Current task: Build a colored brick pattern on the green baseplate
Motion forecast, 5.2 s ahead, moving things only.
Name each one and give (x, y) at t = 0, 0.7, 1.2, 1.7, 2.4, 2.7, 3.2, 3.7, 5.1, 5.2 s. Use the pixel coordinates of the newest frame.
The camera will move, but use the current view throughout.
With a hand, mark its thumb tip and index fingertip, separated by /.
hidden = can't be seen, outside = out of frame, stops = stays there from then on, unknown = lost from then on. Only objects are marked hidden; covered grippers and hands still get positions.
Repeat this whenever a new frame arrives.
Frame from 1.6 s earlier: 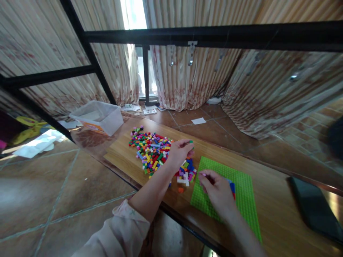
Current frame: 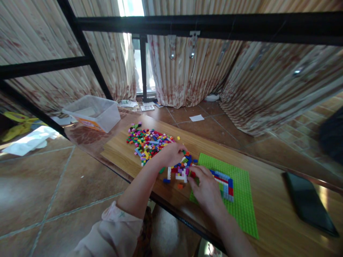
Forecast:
magenta brick: hidden hidden hidden (199, 166) (197, 170) (201, 168) (199, 168) (199, 175) hidden hidden
left hand: (180, 154)/(187, 155) (173, 155)/(179, 157) (178, 153)/(181, 156) (199, 169)/(200, 168) (198, 173)/(198, 173) (196, 170)/(196, 172) (195, 165)/(197, 171) (174, 156)/(173, 160) unknown
right hand: (190, 176)/(186, 169) (190, 175)/(185, 168) (189, 176)/(184, 175) (198, 167)/(200, 165) (198, 169)/(198, 168) (203, 165)/(199, 164) (202, 167)/(201, 165) (193, 175)/(189, 167) (162, 176)/(157, 168) (162, 175)/(156, 168)

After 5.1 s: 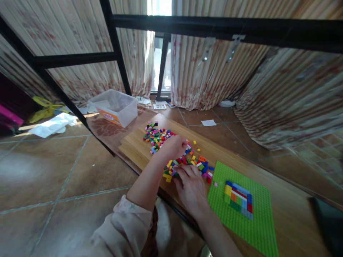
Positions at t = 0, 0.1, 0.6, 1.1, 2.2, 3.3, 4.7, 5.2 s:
dark green brick: hidden hidden hidden (222, 176) (234, 175) (239, 180) stops
white and lavender brick piece: hidden hidden (203, 167) (221, 168) (224, 171) (223, 176) (223, 174) (225, 169)
right hand: (178, 178)/(173, 169) (178, 177)/(172, 169) (202, 171)/(202, 163) (229, 171)/(218, 173) (227, 170)/(221, 169) (231, 171)/(226, 171) (231, 172)/(226, 170) (231, 169)/(227, 171)

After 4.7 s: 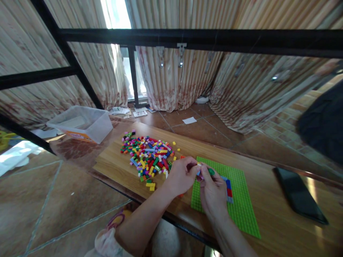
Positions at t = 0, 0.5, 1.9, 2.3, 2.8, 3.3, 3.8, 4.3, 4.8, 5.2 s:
dark green brick: (211, 172) (212, 170) (202, 173) (201, 172) (192, 175) (194, 171) (195, 169) (188, 160) stops
white and lavender brick piece: (199, 170) (200, 165) hidden (189, 168) hidden hidden hidden hidden hidden hidden
left hand: (201, 168)/(201, 171) (199, 165)/(200, 167) (191, 163)/(191, 169) (188, 161)/(187, 166) (172, 158)/(169, 166) (181, 157)/(181, 166) (194, 175)/(197, 174) (192, 165)/(187, 164) (194, 164)/(188, 166) (197, 168)/(189, 168)
right hand: (204, 167)/(201, 166) (203, 164)/(202, 166) (191, 170)/(191, 168) (191, 169)/(191, 168) (182, 174)/(182, 169) (190, 174)/(189, 162) (189, 173)/(192, 159) (188, 172)/(188, 170) (193, 170)/(190, 169) (188, 173)/(187, 176)

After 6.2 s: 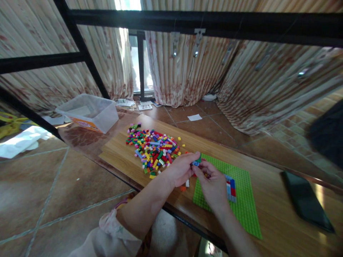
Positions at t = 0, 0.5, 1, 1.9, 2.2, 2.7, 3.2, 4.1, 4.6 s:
dark green brick: (199, 158) (186, 155) hidden hidden hidden hidden hidden hidden hidden
lavender brick: (196, 163) (202, 164) (203, 165) (203, 161) (207, 163) (192, 159) hidden hidden hidden
small yellow brick: (206, 171) (206, 175) (207, 172) (210, 172) (210, 172) (195, 163) hidden hidden hidden
lime green brick: hidden hidden hidden hidden hidden hidden hidden (165, 160) (211, 164)
left hand: (201, 153)/(201, 159) (193, 150)/(196, 153) (206, 166)/(207, 166) (205, 156)/(197, 168) (197, 153)/(195, 163) (169, 155)/(173, 155) (166, 157)/(170, 154) (163, 142)/(164, 148) (220, 169)/(216, 169)
right hand: (193, 167)/(194, 165) (205, 163)/(202, 170) (207, 162)/(202, 168) (201, 165)/(197, 162) (209, 162)/(204, 161) (195, 151)/(190, 154) (184, 150)/(179, 150) (168, 162)/(168, 161) (212, 169)/(210, 162)

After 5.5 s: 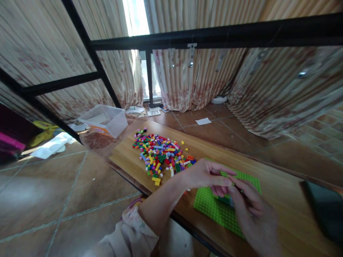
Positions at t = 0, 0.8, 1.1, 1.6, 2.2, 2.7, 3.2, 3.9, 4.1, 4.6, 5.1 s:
lime green brick: (232, 181) (222, 187) (234, 177) (239, 178) (233, 178) (233, 176) hidden hidden hidden hidden hidden
long light blue brick: hidden hidden hidden hidden hidden hidden (219, 166) (220, 170) (221, 172) (212, 176) (207, 176)
left hand: (237, 185)/(240, 176) (229, 181)/(230, 177) (227, 172)/(228, 168) (179, 156)/(181, 160) (167, 149)/(172, 147) (172, 149)/(172, 149) (220, 172)/(217, 168) (218, 167)/(216, 177) (218, 166)/(214, 178) (177, 146)/(174, 153) (180, 147)/(177, 154)
right hand: (231, 188)/(224, 179) (219, 190)/(217, 181) (229, 182)/(230, 173) (233, 179)/(235, 172) (227, 180)/(230, 173) (232, 180)/(231, 171) (220, 172)/(216, 175) (218, 173)/(216, 183) (218, 173)/(217, 183) (211, 176)/(210, 186) (203, 179)/(203, 184)

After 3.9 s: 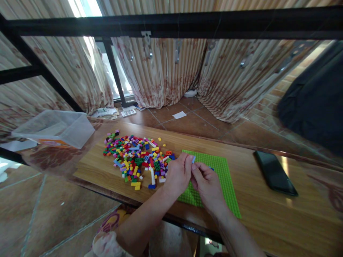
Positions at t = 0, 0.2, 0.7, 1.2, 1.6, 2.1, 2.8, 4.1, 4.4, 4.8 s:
lime green brick: hidden hidden hidden hidden hidden (222, 172) (215, 165) (195, 169) stops
long light blue brick: (193, 160) (194, 162) (187, 167) (183, 169) (183, 173) hidden hidden hidden hidden hidden
left hand: (191, 157)/(191, 167) (192, 157)/(190, 168) (153, 145)/(151, 153) (155, 145)/(153, 153) (189, 166)/(188, 172) (153, 155)/(153, 155) (178, 153)/(181, 153) (195, 166)/(196, 168) (190, 163)/(194, 165) (193, 164)/(196, 166)
right hand: (191, 164)/(191, 173) (191, 164)/(192, 173) (185, 168)/(187, 177) (179, 173)/(181, 176) (183, 173)/(183, 175) (221, 161)/(217, 159) (213, 167)/(213, 159) (197, 171)/(195, 164) stops

